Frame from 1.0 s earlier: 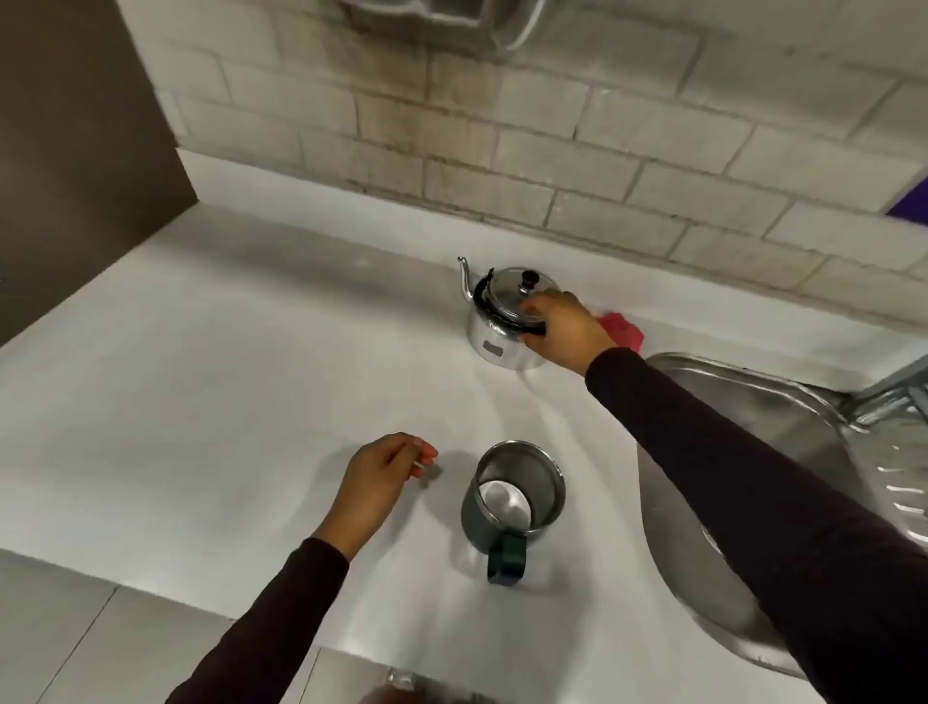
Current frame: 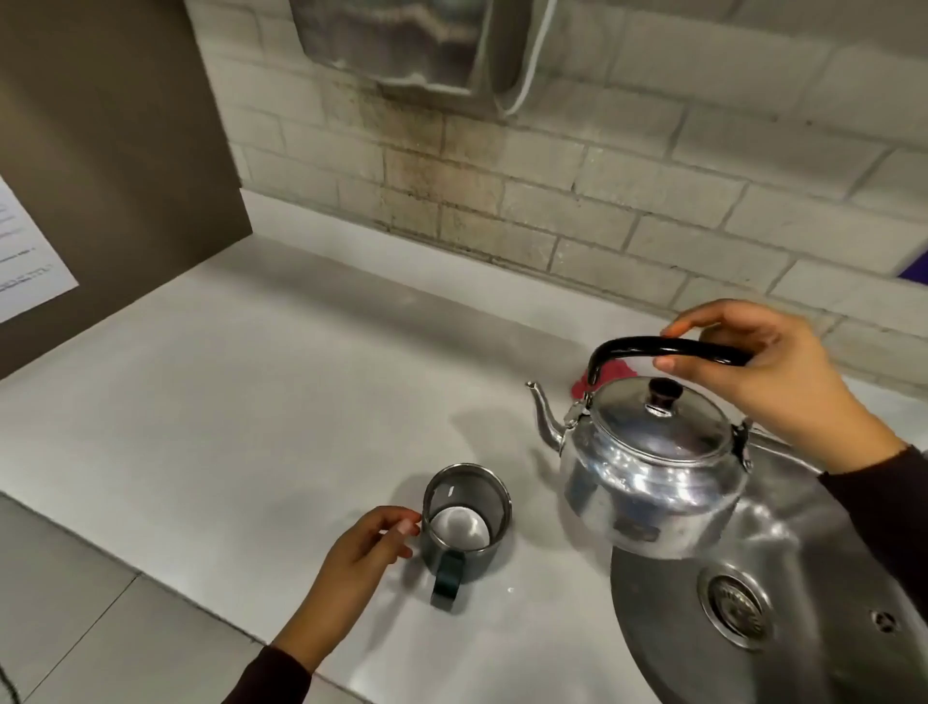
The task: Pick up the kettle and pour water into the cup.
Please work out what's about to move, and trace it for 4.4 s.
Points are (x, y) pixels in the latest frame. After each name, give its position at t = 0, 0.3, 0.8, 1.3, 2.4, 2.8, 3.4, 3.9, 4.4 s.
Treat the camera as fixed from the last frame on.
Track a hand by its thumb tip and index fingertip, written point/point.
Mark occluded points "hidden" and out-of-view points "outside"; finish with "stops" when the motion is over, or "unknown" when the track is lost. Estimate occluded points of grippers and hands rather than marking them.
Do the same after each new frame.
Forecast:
silver kettle with black handle: (654, 472) (716, 557) (721, 591) (727, 594) (706, 573) (696, 559) (744, 597) (694, 588) (555, 411)
left hand: (403, 523)/(421, 524) (407, 555)/(430, 570) (447, 575)/(464, 620) (450, 575)/(465, 622) (452, 575)/(462, 624) (452, 577)/(464, 622) (451, 572)/(469, 621) (374, 480)/(395, 518) (390, 432)/(405, 468)
right hand: (652, 366)/(664, 340) (712, 475)/(688, 437) (646, 505)/(621, 458) (622, 504)/(594, 472) (554, 474)/(540, 455) (551, 470)/(537, 446) (625, 492)/(593, 467) (712, 482)/(745, 493) (579, 337)/(606, 355)

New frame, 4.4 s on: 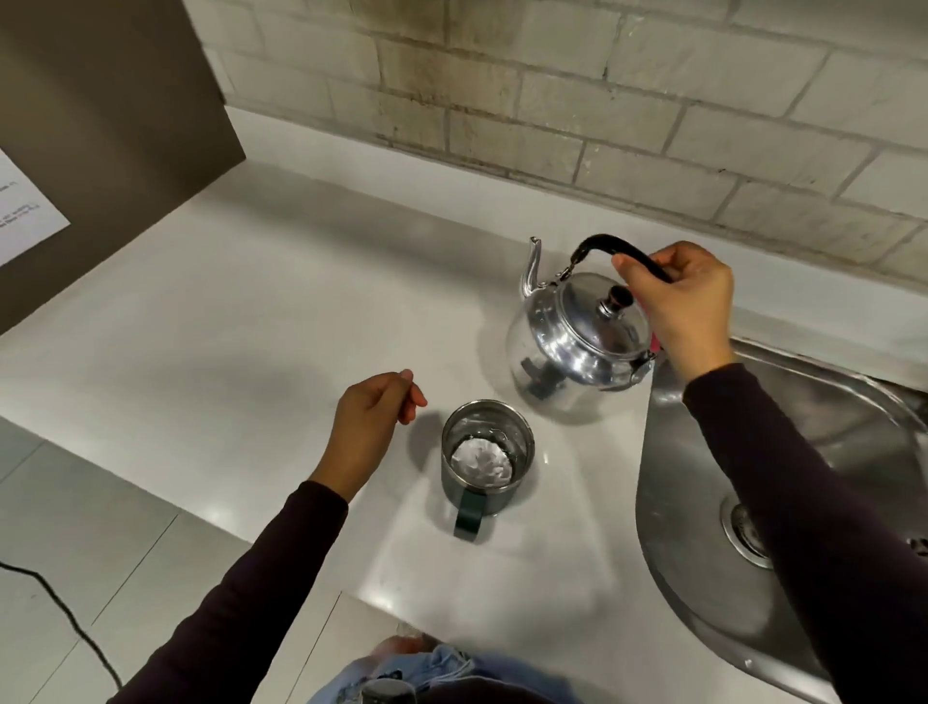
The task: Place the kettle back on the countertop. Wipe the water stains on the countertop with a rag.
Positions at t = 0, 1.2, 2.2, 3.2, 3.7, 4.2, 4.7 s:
silver kettle with black handle: (583, 343) (530, 287) stops
dark green steel mug: (486, 456) (486, 456) (485, 453) (422, 419) (460, 424) (476, 446) (476, 444)
red rag: (655, 344) (635, 311) (558, 468) (496, 440) (525, 544) (570, 513) (571, 509)
left hand: (404, 369)/(421, 406) (400, 399)/(417, 429) (491, 490)/(464, 539) (425, 459)/(393, 517) (459, 465)/(425, 514) (471, 481)/(443, 531) (390, 403)/(394, 448)
right hand: (614, 258)/(645, 277) (614, 339)/(618, 324) (545, 471)/(537, 430) (483, 436)/(476, 403) (523, 554)/(511, 520) (566, 510)/(564, 480) (560, 511)/(561, 473)

